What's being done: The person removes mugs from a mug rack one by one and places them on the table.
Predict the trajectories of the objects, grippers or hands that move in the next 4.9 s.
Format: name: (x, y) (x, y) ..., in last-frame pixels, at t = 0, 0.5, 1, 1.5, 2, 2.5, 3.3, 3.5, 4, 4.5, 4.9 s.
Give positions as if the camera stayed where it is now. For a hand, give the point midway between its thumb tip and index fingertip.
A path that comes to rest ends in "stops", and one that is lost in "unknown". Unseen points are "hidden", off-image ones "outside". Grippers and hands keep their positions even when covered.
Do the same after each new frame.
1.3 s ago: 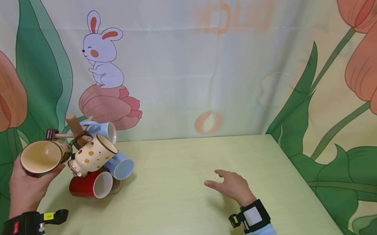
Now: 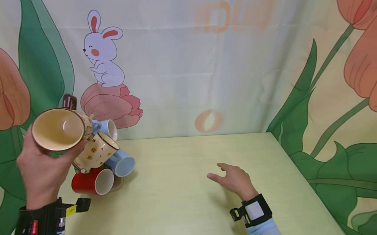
cream patterned mug with brown handle: (61, 128) (129, 128) (159, 142) (176, 157) (187, 173) (187, 180) (189, 175) (193, 171) (208, 159) (233, 148) (244, 148)
left hand: (77, 127) (134, 129) (160, 141) (175, 155) (183, 168) (183, 174) (177, 167) (173, 166) (165, 168) (165, 170) (163, 173)
right hand: (206, 164) (207, 163) (206, 162) (201, 156) (193, 162) (193, 174) (196, 170) (199, 166) (210, 158) (229, 150) (238, 149)

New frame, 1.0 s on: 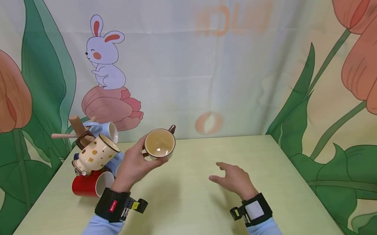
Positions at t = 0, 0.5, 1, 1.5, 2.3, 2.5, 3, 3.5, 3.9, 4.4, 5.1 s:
cream patterned mug with brown handle: (160, 144) (177, 159) (187, 174) (187, 182) (190, 177) (194, 173) (209, 161) (234, 150) (244, 150) stops
left hand: (161, 143) (175, 157) (184, 170) (184, 176) (177, 169) (174, 168) (166, 170) (165, 172) (164, 175) stops
right hand: (206, 164) (201, 158) (193, 164) (193, 176) (196, 172) (199, 168) (210, 160) (229, 152) (238, 151) (239, 153) (239, 155)

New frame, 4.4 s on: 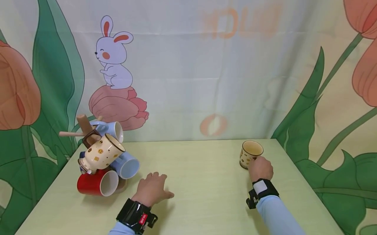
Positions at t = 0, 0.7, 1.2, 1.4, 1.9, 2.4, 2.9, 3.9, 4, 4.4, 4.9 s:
left hand: (168, 179) (166, 177) (164, 170) (163, 167) (150, 161) (116, 143) (81, 135) (84, 132) (84, 132) (84, 133) (83, 136)
right hand: (243, 156) (243, 158) (234, 153) (222, 156) (214, 165) (214, 167) (213, 169) (215, 170) stops

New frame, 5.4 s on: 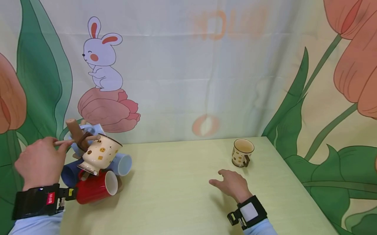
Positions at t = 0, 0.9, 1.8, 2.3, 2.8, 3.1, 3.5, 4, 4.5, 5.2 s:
light blue mug with white inside: (92, 132) (92, 132) (92, 132) (92, 132) (92, 132) (92, 132) (92, 132) (92, 132) (77, 153) (79, 153)
wooden mug rack: (88, 155) (89, 156) (94, 156) (98, 155) stops
left hand: (74, 142) (78, 146) (84, 145) (88, 144) (91, 143) (91, 141) (69, 136) (66, 136) (77, 138) (86, 142)

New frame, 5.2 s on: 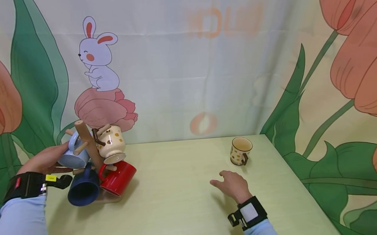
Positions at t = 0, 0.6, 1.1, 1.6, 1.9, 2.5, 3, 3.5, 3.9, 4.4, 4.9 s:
light blue mug with white inside: (74, 153) (68, 151) (57, 142) (37, 138) (29, 142) (56, 141) (121, 141) (156, 147) (165, 153) (172, 156) (181, 160)
left hand: (83, 142) (74, 141) (60, 134) (41, 130) (38, 133) (71, 130) (126, 134) (155, 140) (162, 146) (169, 151) (177, 156)
right hand: (208, 171) (209, 171) (208, 172) (207, 171) (207, 171) (206, 171) (206, 171) (206, 168) (203, 165) (195, 160) (186, 165)

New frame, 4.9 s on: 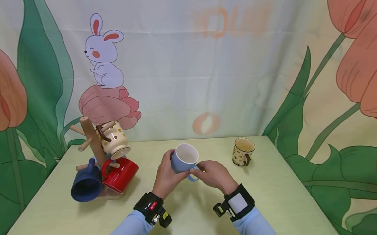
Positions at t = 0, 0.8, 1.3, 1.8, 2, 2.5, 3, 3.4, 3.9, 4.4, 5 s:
light blue mug with white inside: (185, 159) (188, 162) (191, 163) (201, 158) (208, 156) (219, 152) (222, 153) stops
left hand: (179, 155) (182, 158) (183, 159) (168, 169) (164, 176) (165, 180) (167, 182) (168, 183) (165, 182) (162, 180) (155, 176)
right hand: (188, 164) (190, 169) (193, 167) (201, 162) (206, 159) (215, 154) (218, 155) (218, 155) (217, 159) (215, 165) (213, 167)

